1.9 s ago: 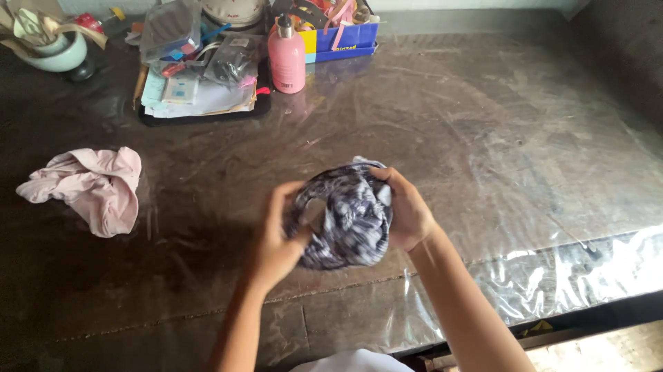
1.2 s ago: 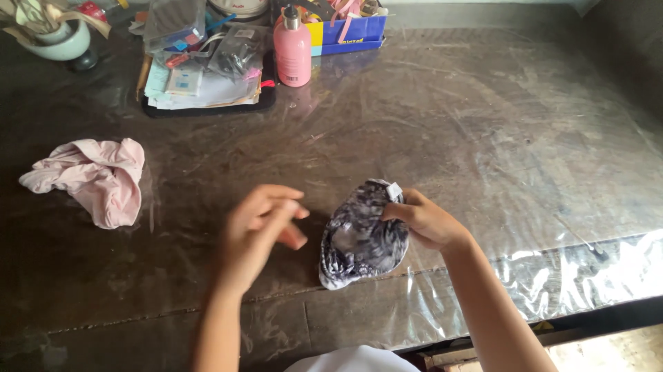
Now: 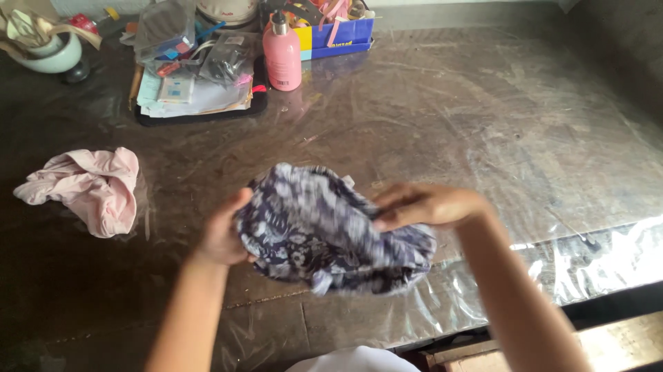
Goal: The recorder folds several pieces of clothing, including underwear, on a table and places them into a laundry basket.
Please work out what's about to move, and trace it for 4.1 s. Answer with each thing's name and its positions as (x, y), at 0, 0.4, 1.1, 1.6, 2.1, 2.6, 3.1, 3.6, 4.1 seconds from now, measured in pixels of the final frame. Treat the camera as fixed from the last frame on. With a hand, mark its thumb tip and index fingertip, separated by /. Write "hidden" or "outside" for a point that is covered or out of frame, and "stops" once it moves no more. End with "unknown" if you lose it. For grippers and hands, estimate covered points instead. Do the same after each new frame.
purple floral underwear: (329, 229) (342, 188) (339, 222) (335, 219) (315, 205) (322, 179) (333, 247) (318, 234) (317, 228)
left hand: (244, 191)/(267, 219) (279, 221)/(257, 202) (283, 237)/(274, 235) (253, 238)/(246, 242) (231, 213)/(200, 221) (220, 156)/(201, 143) (255, 297)/(259, 292) (239, 238)/(237, 216) (324, 270)/(315, 225)
right hand: (394, 210)/(361, 220) (416, 145)/(411, 144) (396, 166)/(386, 150) (441, 127)/(451, 124) (426, 152)/(429, 147) (425, 141)/(430, 127) (425, 272)/(418, 262) (398, 205)/(392, 185) (325, 268)/(328, 214)

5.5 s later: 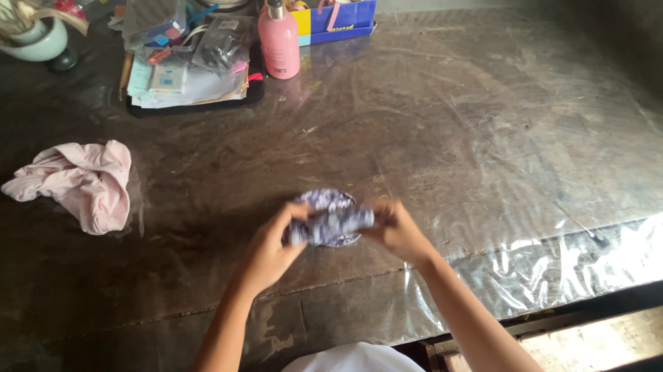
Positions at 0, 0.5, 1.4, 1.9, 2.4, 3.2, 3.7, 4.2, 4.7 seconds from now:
purple floral underwear: (328, 218) (316, 268) (314, 258) (406, 255) (556, 328) outside outside outside outside
left hand: (308, 236)/(302, 217) (295, 293)/(293, 274) (296, 254)/(272, 253) (398, 236)/(399, 215) (553, 312)/(540, 283) outside outside outside (616, 357)/(638, 353)
right hand: (354, 228)/(347, 217) (344, 281)/(331, 265) (336, 268)/(350, 236) (432, 254)/(418, 222) (590, 342)/(576, 323) outside outside outside outside

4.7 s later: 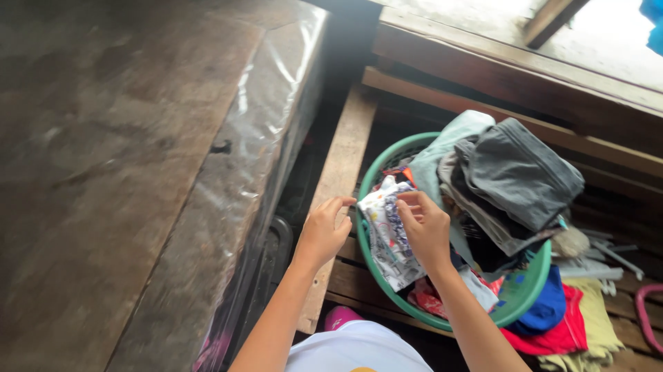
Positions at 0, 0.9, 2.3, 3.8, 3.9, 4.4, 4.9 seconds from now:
left hand: (346, 219)/(352, 201) outside unknown
right hand: (399, 202)/(400, 198) outside outside outside outside outside outside

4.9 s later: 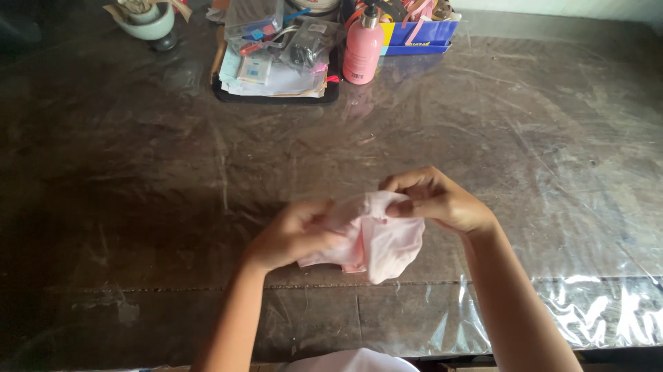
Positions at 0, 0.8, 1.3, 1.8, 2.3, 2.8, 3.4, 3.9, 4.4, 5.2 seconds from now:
light pink underwear: (368, 235) (352, 195) (337, 241) (334, 241) (336, 240) (366, 219) (337, 223) (352, 224) (351, 245) (350, 230)
left hand: (332, 241)/(344, 215) (267, 197)/(266, 168) (280, 261)/(282, 218) (287, 244)/(280, 223) (284, 214)/(284, 208) (325, 219)/(325, 195) (248, 176)/(253, 173) (285, 204)/(289, 208) (360, 221)/(345, 204) (315, 203)/(321, 203)
right hand: (395, 214)/(388, 213) (438, 185)/(435, 152) (386, 253)/(402, 223) (362, 246)/(365, 217) (387, 193)/(363, 204) (397, 199)/(370, 169) (424, 184)/(412, 185) (439, 177)/(406, 177) (367, 211)/(354, 203) (383, 203)/(384, 168)

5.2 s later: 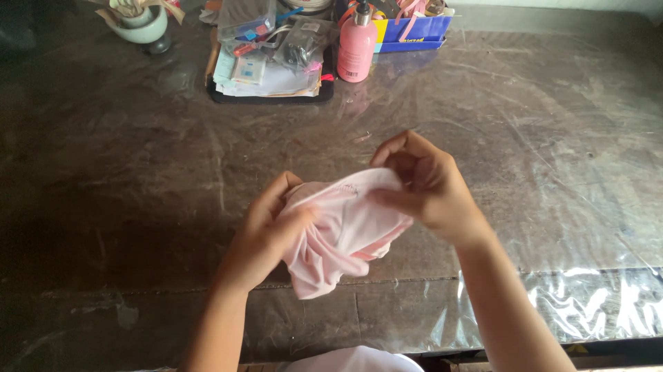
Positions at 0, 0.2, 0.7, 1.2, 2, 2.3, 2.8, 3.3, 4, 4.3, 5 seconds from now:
light pink underwear: (340, 229) (339, 211) (348, 211) (321, 239) (337, 212) (329, 207) (347, 207) (355, 207) (345, 205) (360, 211) (336, 244)
left hand: (306, 204)/(312, 204) (307, 203)/(304, 197) (269, 210)/(261, 213) (222, 204)/(244, 201) (244, 195)/(244, 196) (216, 162)/(210, 159) (239, 172)/(236, 158) (239, 210)/(231, 192) (221, 179)/(236, 194) (245, 209)/(219, 202) (252, 277)/(269, 272)
right hand: (374, 202)/(373, 168) (393, 164)/(397, 156) (416, 166)/(394, 170) (398, 238)/(397, 233) (452, 172)/(436, 169) (447, 200)/(438, 211) (459, 161)/(460, 153) (466, 167)/(474, 165) (490, 163)/(472, 170) (473, 173)/(467, 163) (433, 268)/(423, 264)

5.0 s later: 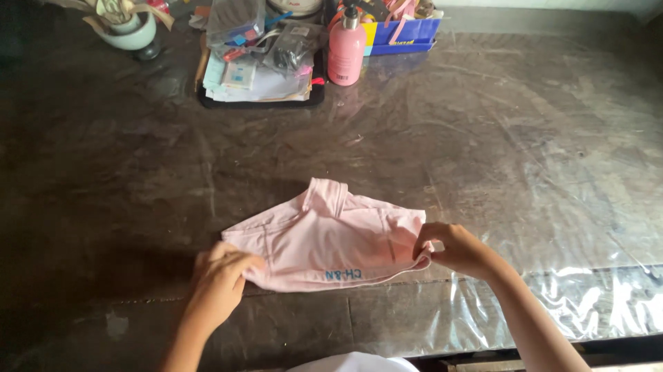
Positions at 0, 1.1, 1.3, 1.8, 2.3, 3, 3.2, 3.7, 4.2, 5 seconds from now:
light pink underwear: (329, 240) (369, 199) (363, 219) (345, 216) (338, 224) (341, 230) (339, 226) (374, 217) (455, 234) (638, 360)
left hand: (245, 275)/(262, 270) (365, 249)/(316, 174) (318, 210)/(296, 162) (316, 250)/(316, 240) (297, 231)/(287, 215) (306, 210)/(305, 220) (309, 207)/(316, 210) (349, 230)/(333, 220) (460, 254)/(466, 199) (649, 338)/(656, 321)
right hand: (426, 260)/(416, 257) (401, 174)/(400, 152) (420, 174)/(414, 137) (408, 226)/(400, 214) (387, 215)/(377, 203) (323, 269)/(342, 210) (351, 256)/(358, 208) (402, 208)/(387, 191) (475, 229)/(455, 206) outside/(656, 363)

